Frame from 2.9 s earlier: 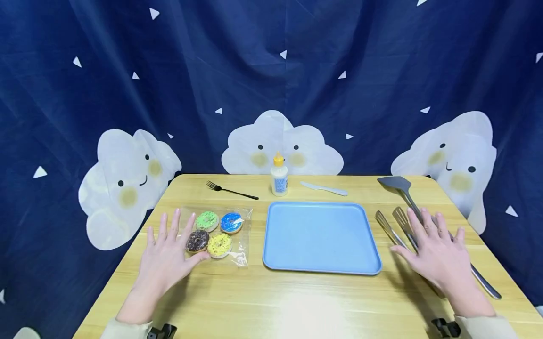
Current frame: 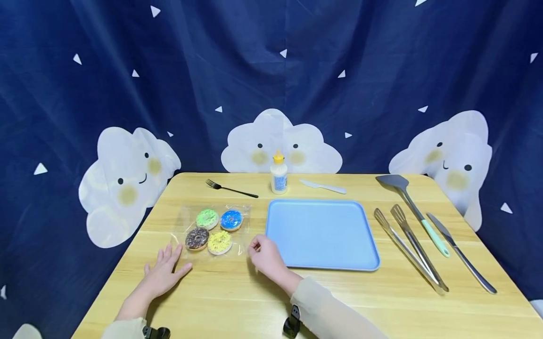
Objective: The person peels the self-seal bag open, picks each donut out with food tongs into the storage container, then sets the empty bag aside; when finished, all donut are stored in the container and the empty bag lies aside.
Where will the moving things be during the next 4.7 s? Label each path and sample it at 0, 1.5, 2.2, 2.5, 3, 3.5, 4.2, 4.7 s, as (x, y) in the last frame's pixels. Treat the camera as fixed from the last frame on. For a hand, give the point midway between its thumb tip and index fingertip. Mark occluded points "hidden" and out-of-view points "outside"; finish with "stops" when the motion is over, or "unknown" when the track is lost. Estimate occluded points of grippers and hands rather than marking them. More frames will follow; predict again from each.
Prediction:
right hand: (247, 252) (244, 232) (248, 232) (251, 231) (250, 228) (245, 226) (255, 220) (248, 215)

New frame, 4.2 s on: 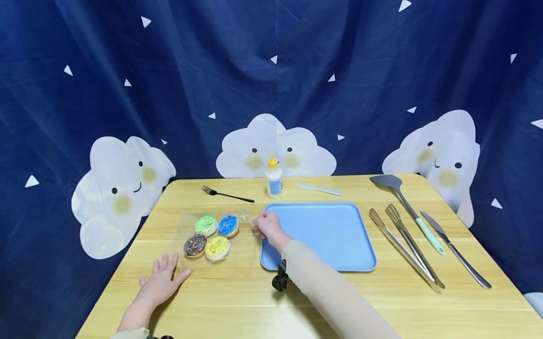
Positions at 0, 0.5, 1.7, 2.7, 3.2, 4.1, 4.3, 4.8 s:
metal food tongs: (406, 245) (406, 245) (406, 245) (406, 245) (406, 245) (404, 245) (403, 243) (389, 233)
left hand: (180, 263) (180, 263) (178, 256) (224, 236) (233, 237) (220, 231) stops
right hand: (251, 224) (245, 220) (265, 211) (336, 220) (379, 222) (404, 243) (407, 240) (392, 233)

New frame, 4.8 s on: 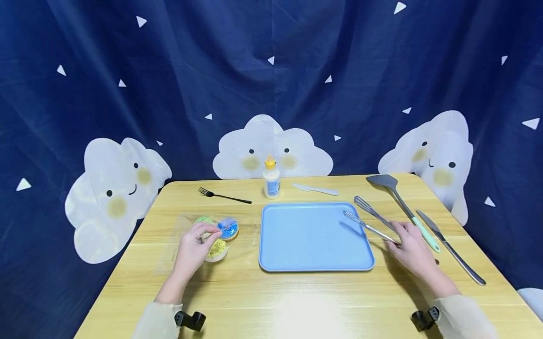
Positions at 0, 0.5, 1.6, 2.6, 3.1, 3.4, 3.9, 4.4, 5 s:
metal food tongs: (387, 233) (353, 227) (285, 237) (264, 238) (262, 238) (261, 238) (268, 237) (285, 237) (320, 237)
blue frosted donut: (227, 229) (227, 229) (227, 229) (227, 229) (224, 229) (224, 228) (228, 228) (242, 224) (274, 217)
right hand: (390, 233) (357, 230) (286, 239) (265, 240) (263, 242) (262, 241) (269, 241) (286, 240) (325, 240)

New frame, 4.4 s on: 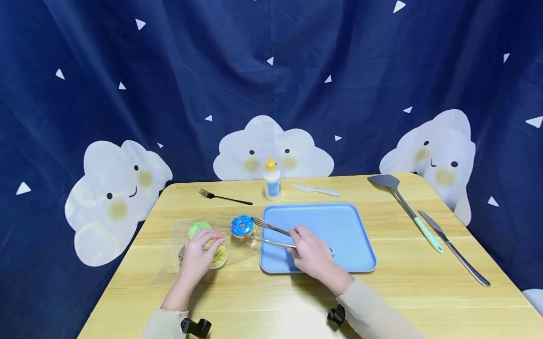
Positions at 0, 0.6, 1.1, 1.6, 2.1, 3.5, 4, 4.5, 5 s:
metal food tongs: (286, 238) (321, 238) (371, 237) (380, 242) (384, 243) (308, 237) (286, 242) (275, 247) (261, 251)
blue frosted donut: (243, 226) (275, 219) (326, 211) (337, 218) stops
left hand: (221, 240) (222, 240) (222, 240) (222, 241) (222, 241) (218, 242) (212, 246) (211, 248) (207, 249)
right hand: (287, 242) (326, 241) (373, 243) (384, 247) (387, 248) (307, 240) (286, 244) (275, 250) (261, 253)

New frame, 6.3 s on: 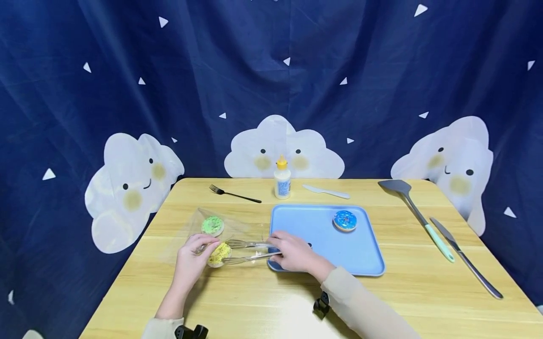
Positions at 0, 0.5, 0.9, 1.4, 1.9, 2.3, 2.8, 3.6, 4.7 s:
metal food tongs: (264, 250) (276, 248) (294, 247) (334, 250) (383, 257) (406, 265) (411, 271) (397, 253) (295, 245)
yellow frosted donut: (219, 252) (231, 249) (246, 245) (284, 239) (329, 234) (350, 240) (351, 247) stops
right hand: (266, 251) (279, 251) (297, 250) (338, 254) (386, 262) (410, 272) (414, 278) (395, 256) (296, 247)

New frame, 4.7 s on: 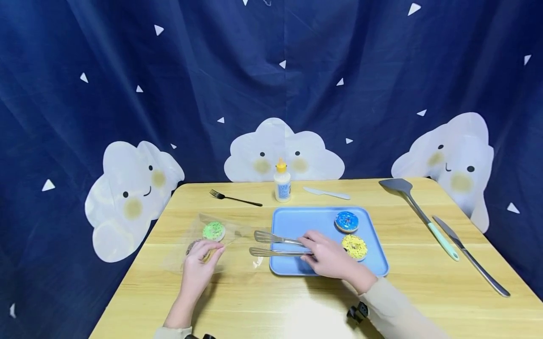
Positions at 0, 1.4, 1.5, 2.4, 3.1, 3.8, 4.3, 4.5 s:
metal food tongs: (296, 248) (252, 242) (251, 241) (240, 241) (248, 240) (280, 250) (320, 258) (339, 254)
green frosted donut: (214, 232) (214, 232) (214, 232) (209, 229) (214, 229) (240, 235) (276, 236) (295, 228)
left hand: (222, 250) (224, 251) (225, 251) (224, 253) (226, 252) (231, 251) stops
right hand: (297, 250) (254, 244) (253, 244) (245, 252) (253, 249) (285, 255) (326, 266) (342, 260)

